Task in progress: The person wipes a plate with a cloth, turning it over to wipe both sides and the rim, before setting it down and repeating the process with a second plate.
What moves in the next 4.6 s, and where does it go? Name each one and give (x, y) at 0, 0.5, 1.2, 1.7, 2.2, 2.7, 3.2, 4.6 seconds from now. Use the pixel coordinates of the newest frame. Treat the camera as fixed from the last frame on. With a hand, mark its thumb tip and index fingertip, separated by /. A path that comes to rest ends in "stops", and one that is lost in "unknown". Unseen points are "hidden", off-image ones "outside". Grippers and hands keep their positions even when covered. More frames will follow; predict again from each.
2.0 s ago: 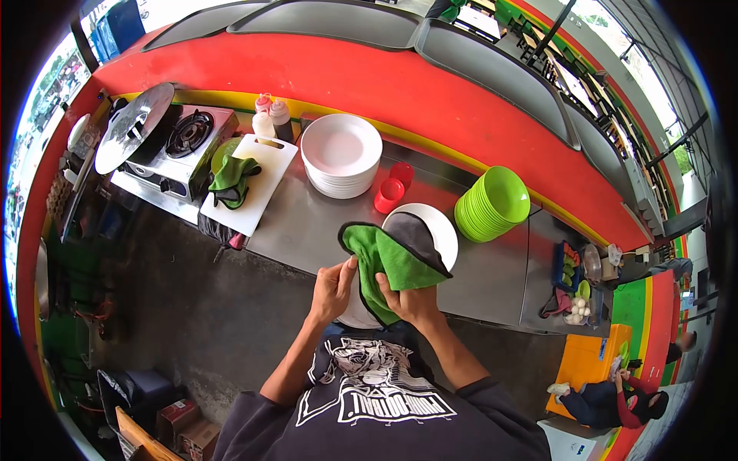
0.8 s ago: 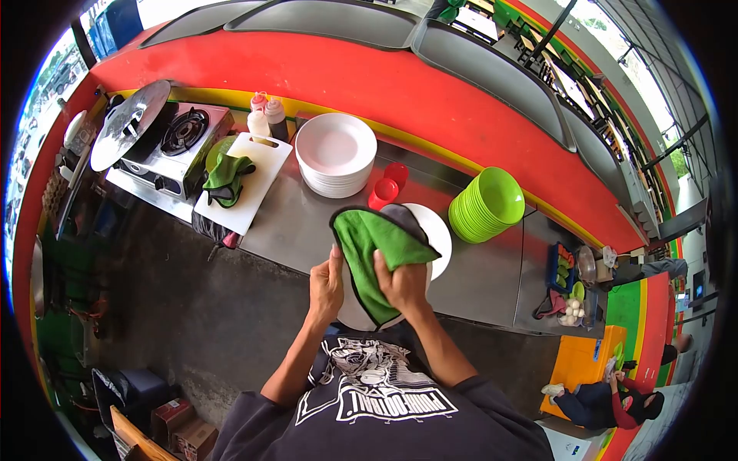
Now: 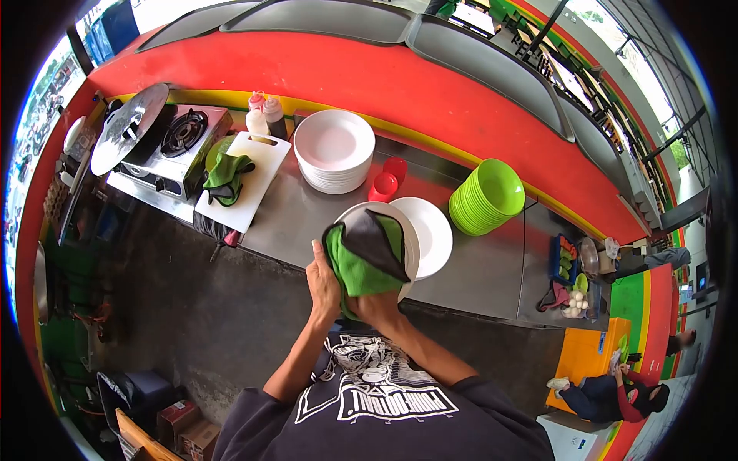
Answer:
green and grey cloth: (366, 256) (354, 271) (403, 271) (420, 230) (384, 201) (353, 180) (335, 176) (449, 240)
white plate: (374, 254) (356, 249) (374, 256) (364, 234) (341, 188) (330, 159) (330, 148) (337, 139)
left hand: (315, 244)/(342, 264) (297, 247)/(324, 264) (314, 251)/(317, 282) (327, 225)/(321, 198) (305, 185)/(299, 172) (295, 156)/(289, 143) (298, 147)/(289, 138) (372, 208)/(367, 203)
right hand: (345, 284)/(349, 254) (336, 301)/(336, 274) (422, 237)/(402, 229) (429, 222)/(416, 216) (390, 196)/(387, 193) (359, 174)/(358, 175) (342, 171)/(343, 173) (467, 237)/(465, 235)

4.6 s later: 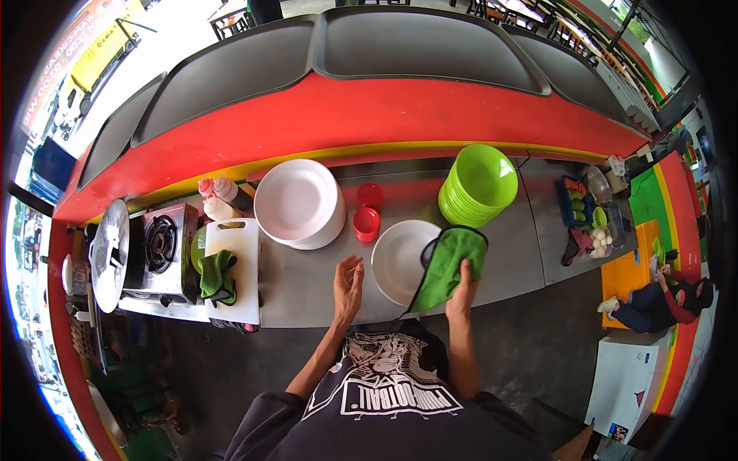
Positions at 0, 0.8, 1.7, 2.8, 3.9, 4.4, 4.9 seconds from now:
green and grey cloth: (450, 265) (469, 264) (469, 266) (434, 274) (439, 284) (441, 268) (430, 273)
white plate: (408, 262) (418, 265) (416, 263) (432, 271) (420, 282) (428, 289) (431, 284)
left hand: (360, 266)/(354, 257) (387, 278)/(371, 267) (381, 275)/(380, 264) (389, 277)/(397, 271) (375, 300)/(388, 296) (388, 301)/(394, 293) (387, 296)/(397, 292)
right hand: (467, 260)/(464, 250) (472, 268)/(468, 256) (479, 263)/(471, 253) (417, 312)/(407, 293) (431, 321)/(424, 306) (425, 306)/(420, 292) (415, 313)/(408, 297)

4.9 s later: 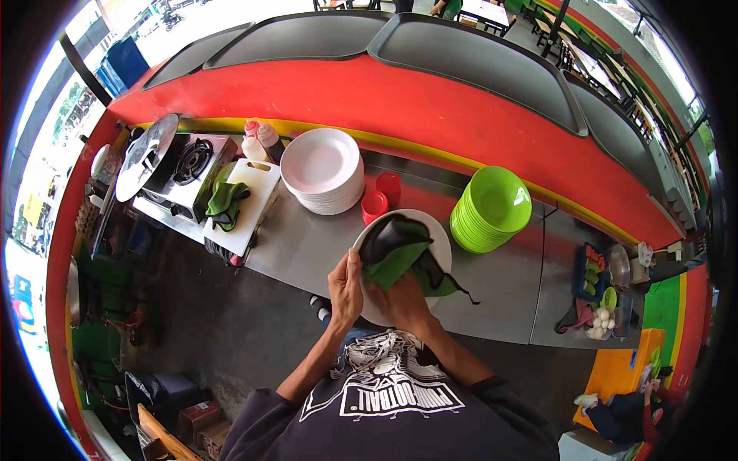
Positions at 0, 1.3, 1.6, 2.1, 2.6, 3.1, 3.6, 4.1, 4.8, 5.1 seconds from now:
green and grey cloth: (402, 254) (427, 228) (439, 254) (432, 244) (436, 265) (414, 260) (438, 247) (433, 257) (432, 266) (439, 263)
white plate: (400, 266) (387, 279) (378, 254) (387, 285) (384, 262) (383, 305) (374, 255) (382, 291) (373, 260) (379, 276)
left hand: (350, 252)/(365, 259) (349, 246)/(352, 261) (323, 247)/(338, 256) (357, 253)/(358, 263) (332, 253)/(343, 262) (371, 273)/(373, 266) (316, 254)/(333, 253) (352, 269)/(355, 263) (323, 265)/(334, 257) (340, 265)/(348, 259)
right hand: (373, 286)/(373, 269) (420, 250)/(428, 236) (420, 265)/(420, 259) (417, 267)/(425, 245) (417, 271)/(429, 259) (409, 283)/(408, 267) (414, 259)/(430, 245) (418, 279)/(425, 260) (411, 275)/(424, 261) (420, 278)/(428, 262)

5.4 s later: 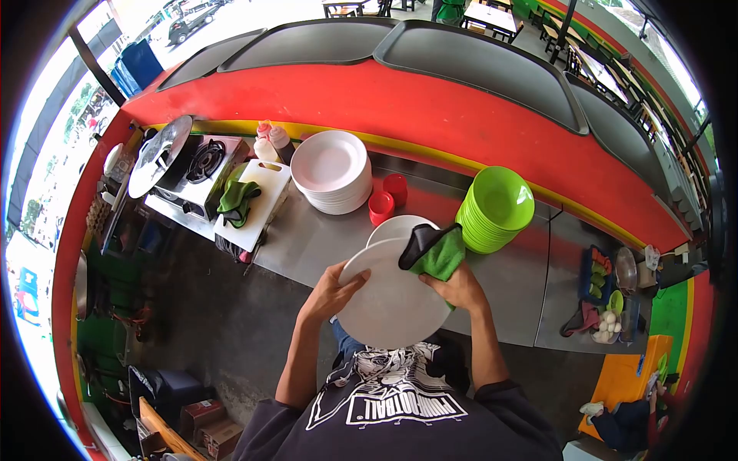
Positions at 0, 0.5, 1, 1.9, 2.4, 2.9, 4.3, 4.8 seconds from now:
green and grey cloth: (434, 251) (446, 257) (477, 254) (459, 248) (459, 257) (431, 258) (409, 266) (448, 279)
white plate: (392, 293) (386, 251) (397, 267) (408, 277) (400, 265) (403, 303) (392, 304) (390, 272)
left hand: (370, 274)/(371, 267) (347, 247)/(351, 243) (356, 256)/(354, 243) (366, 246)/(377, 272) (344, 245)/(365, 263) (381, 261)/(382, 281) (368, 267)/(370, 281) (334, 258)/(352, 267)
right hand: (423, 276)/(429, 256) (425, 265)/(432, 254) (461, 272)/(458, 259) (437, 266)/(438, 253) (447, 262)/(443, 252) (413, 273)/(414, 261) (388, 280)/(389, 261) (444, 267)/(439, 260)

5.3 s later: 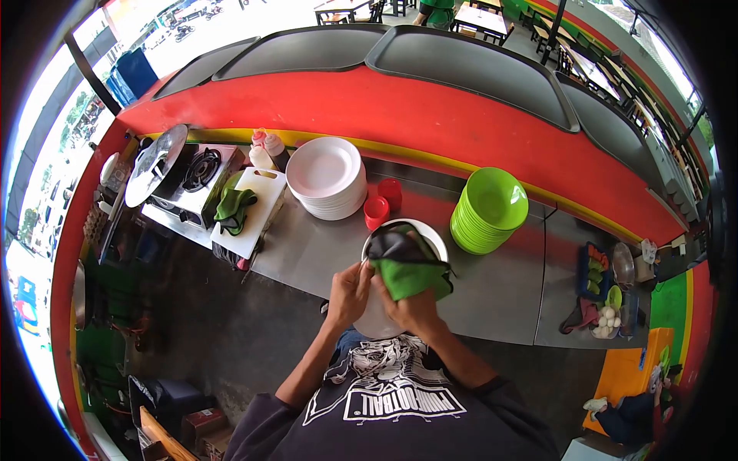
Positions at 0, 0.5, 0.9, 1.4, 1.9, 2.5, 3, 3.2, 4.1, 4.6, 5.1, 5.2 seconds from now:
green and grey cloth: (408, 263) (424, 267) (396, 296) (392, 276) (434, 276) (386, 198) (355, 174) (352, 173) (359, 179) (420, 263) (463, 288) (462, 284)
white plate: (390, 293) (366, 253) (393, 257) (387, 274) (382, 285) (332, 215) (319, 180) (321, 176) (323, 168) stops
white plate: (415, 236) (415, 236) (415, 236) (415, 236) (415, 236) (415, 236) (415, 236) (415, 236) (415, 236) (415, 236) (415, 236) (396, 176)
left hand: (365, 261)/(370, 277) (308, 253)/(330, 252) (334, 259)/(356, 262) (334, 269)/(355, 274) (319, 289)/(332, 292) (284, 219)/(279, 192) (286, 183)/(276, 163) (291, 182)/(280, 163) (269, 161)/(272, 153) (331, 203)/(344, 197) (376, 243)/(371, 231) (378, 249)/(371, 236)
right hand: (382, 274)/(386, 258) (401, 283)/(402, 270) (366, 313)/(360, 284) (375, 294)/(372, 266) (452, 260)/(434, 252) (384, 207)/(385, 196) (352, 177)/(358, 175) (346, 174)/(353, 172) (364, 176)/(372, 172) (434, 267)/(442, 259) (479, 285)/(483, 281) (467, 277)/(469, 273)

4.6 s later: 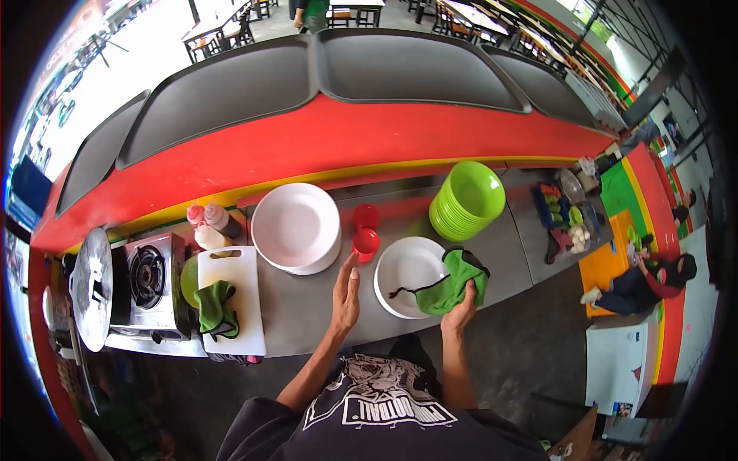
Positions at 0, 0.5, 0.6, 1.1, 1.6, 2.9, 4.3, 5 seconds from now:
green and grey cloth: (454, 282) (482, 280) (478, 276) (462, 275) (462, 273) (341, 352) (324, 362) (319, 343)
white plate: (411, 277) (411, 277) (419, 276) (422, 285) (441, 288) (334, 363) (316, 362) (324, 393)
left hand: (354, 272)/(354, 254) (392, 279)/(376, 267) (393, 282)/(377, 272) (394, 300)/(380, 292) (401, 304)/(400, 293) (285, 360)/(300, 350) (268, 360)/(286, 363) (283, 372)/(295, 377)
right hand: (473, 282)/(469, 270) (496, 272)/(492, 265) (482, 269)/(478, 263) (459, 277)/(450, 273) (456, 297)/(445, 288) (320, 380)/(314, 357) (303, 393)/(296, 371) (322, 353)/(307, 340)

